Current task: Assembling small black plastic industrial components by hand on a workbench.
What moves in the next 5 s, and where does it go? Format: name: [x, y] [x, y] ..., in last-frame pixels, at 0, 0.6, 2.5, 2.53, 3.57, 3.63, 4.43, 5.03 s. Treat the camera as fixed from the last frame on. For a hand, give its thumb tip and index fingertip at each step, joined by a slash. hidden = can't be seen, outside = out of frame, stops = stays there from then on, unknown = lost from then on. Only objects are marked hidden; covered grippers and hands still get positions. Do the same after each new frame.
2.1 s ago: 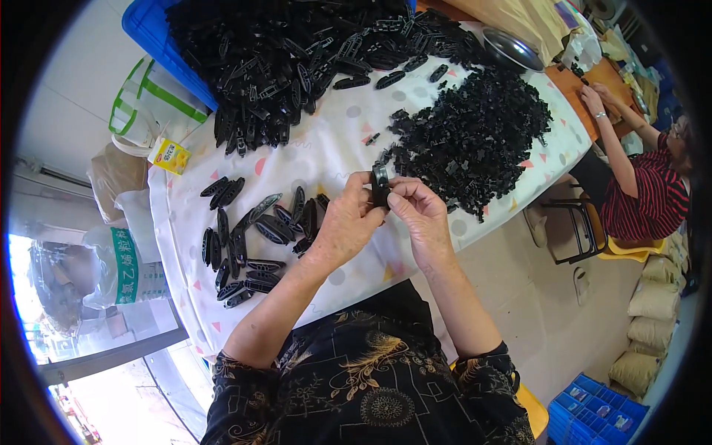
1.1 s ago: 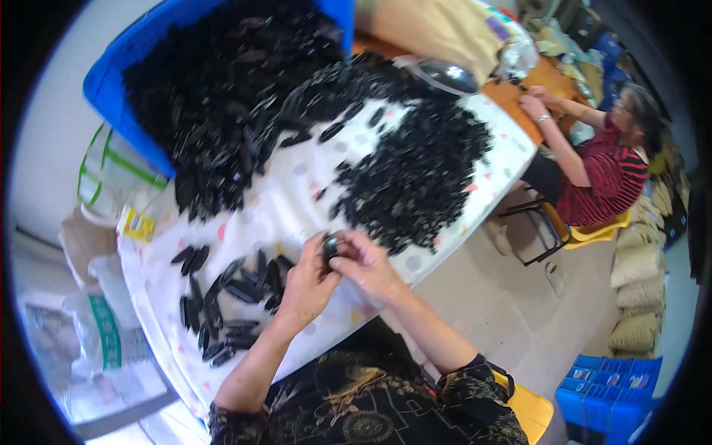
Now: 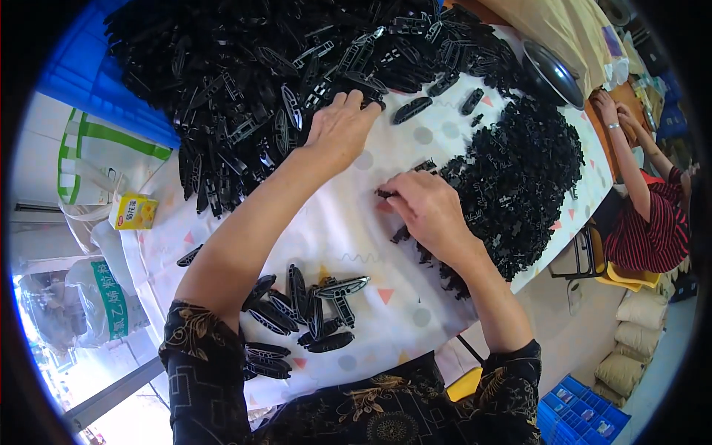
black oval plastic hair clip: [367, 103] [392, 255] hidden hidden hidden hidden [345, 283] [345, 283]
black oval plastic hair clip: [412, 109] [412, 109] [412, 109] [412, 109] [409, 289] [412, 305] [432, 376] [427, 344]
small black plastic insert: [385, 194] [427, 260] hidden hidden hidden hidden hidden hidden
small black plastic insert: hidden hidden [401, 234] [403, 233] [437, 290] [438, 302] [439, 360] hidden
left hand: [361, 124]/[372, 111] [385, 255]/[385, 240] [395, 287]/[401, 268] [398, 270]/[403, 250] [398, 287]/[400, 259] [398, 300]/[403, 274] [425, 350]/[445, 336] [422, 361]/[429, 320]
right hand: [395, 203]/[394, 193] [438, 263]/[434, 252] [410, 244]/[406, 229] [410, 238]/[405, 224] [438, 294]/[448, 305] [439, 305]/[449, 319] [451, 355]/[451, 361] [447, 336]/[457, 327]

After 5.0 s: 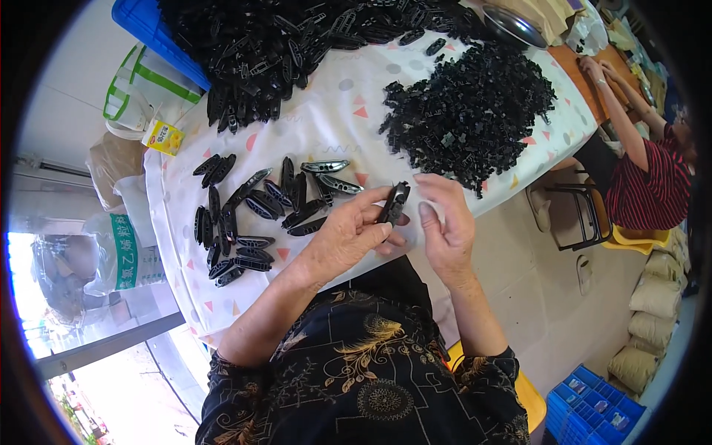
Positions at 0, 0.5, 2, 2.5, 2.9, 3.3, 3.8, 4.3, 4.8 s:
black oval plastic hair clip: [393, 206] [364, 194] [380, 149] stops
black oval plastic hair clip: hidden hidden [353, 70] [374, 145] [376, 162] [384, 183] [388, 215] [387, 209] [393, 211]
small black plastic insert: hidden hidden [414, 124] [401, 134] [397, 155] [400, 176] [391, 200] hidden hidden
left hand: [390, 229]/[397, 194] [362, 221]/[359, 173] [346, 76]/[352, 65] [365, 140]/[379, 136] [368, 159]/[384, 145] [375, 169]/[394, 168] [382, 199]/[403, 196] [388, 234]/[394, 196] [388, 235]/[391, 186]
right hand: [416, 208]/[419, 186] [361, 204]/[360, 190] [416, 126]/[417, 121] [411, 144]/[413, 135] [407, 168]/[409, 160] [413, 181]/[411, 171] [405, 210]/[397, 201] [393, 220]/[408, 187] [392, 218]/[392, 202]

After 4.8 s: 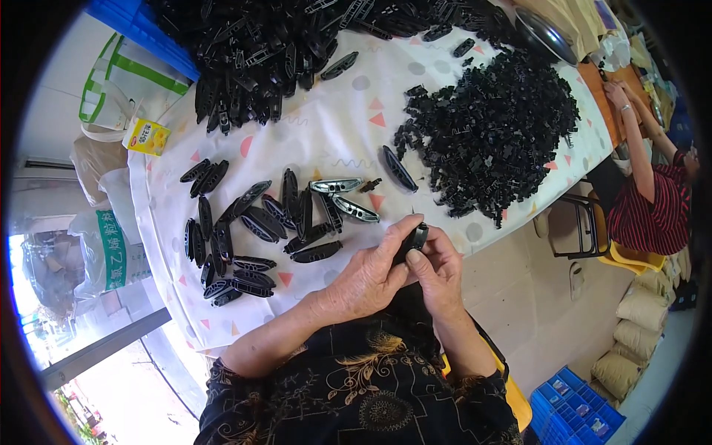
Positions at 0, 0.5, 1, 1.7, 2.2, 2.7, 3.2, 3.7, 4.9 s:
black oval plastic hair clip: [356, 209] [356, 209] [356, 209] [328, 223] hidden hidden hidden hidden hidden
black oval plastic hair clip: [398, 168] [398, 168] [398, 168] [370, 196] hidden hidden hidden hidden hidden
black oval plastic hair clip: [411, 243] [391, 225] [334, 181] hidden hidden hidden hidden hidden hidden
bunch of assembled black hair clips: [258, 225] [258, 225] [258, 225] [239, 230] [207, 232] [201, 236] [168, 258] [135, 235] hidden
bunch of black hair clip shells: [476, 18] [476, 18] [476, 18] [476, 18] [476, 18] [476, 18] [476, 18] [476, 18] [488, 26]
left hand: [402, 266]/[410, 214] [395, 252]/[391, 194] [330, 205]/[333, 172] [326, 234]/[322, 215] [262, 242]/[248, 223] [323, 243]/[313, 215] [234, 254]/[224, 240] [165, 275]/[151, 264] [212, 148]/[207, 139]
right hand: [410, 253]/[410, 231] [403, 233]/[389, 209] [410, 208]/[420, 178] [381, 202]/[374, 186] [285, 221]/[283, 207] [234, 196]/[221, 161] [178, 218]/[170, 201] [142, 241]/[139, 226] [482, 6]/[504, 3]

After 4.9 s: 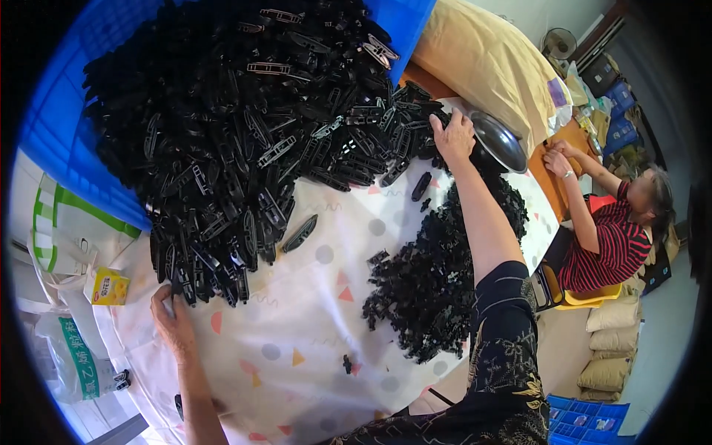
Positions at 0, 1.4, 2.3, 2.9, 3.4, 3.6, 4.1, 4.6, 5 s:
bunch of black hair clip shells: [436, 136] [381, 186] [377, 189] [390, 195] [380, 187] stops
left hand: [174, 300]/[166, 289] [169, 285]/[164, 279] [168, 284]/[164, 279] [169, 282]/[164, 278] [167, 285]/[163, 281] [168, 283]/[162, 278] [159, 274]/[157, 270] [155, 268]/[152, 264] [155, 266]/[152, 259]
right hand: [432, 116]/[454, 108] [338, 181]/[337, 170] [410, 204]/[398, 194] [419, 210]/[414, 200] [403, 196]/[403, 175] [404, 202]/[401, 188] [491, 268]/[494, 263] [502, 266]/[501, 268] [495, 265]/[496, 268]

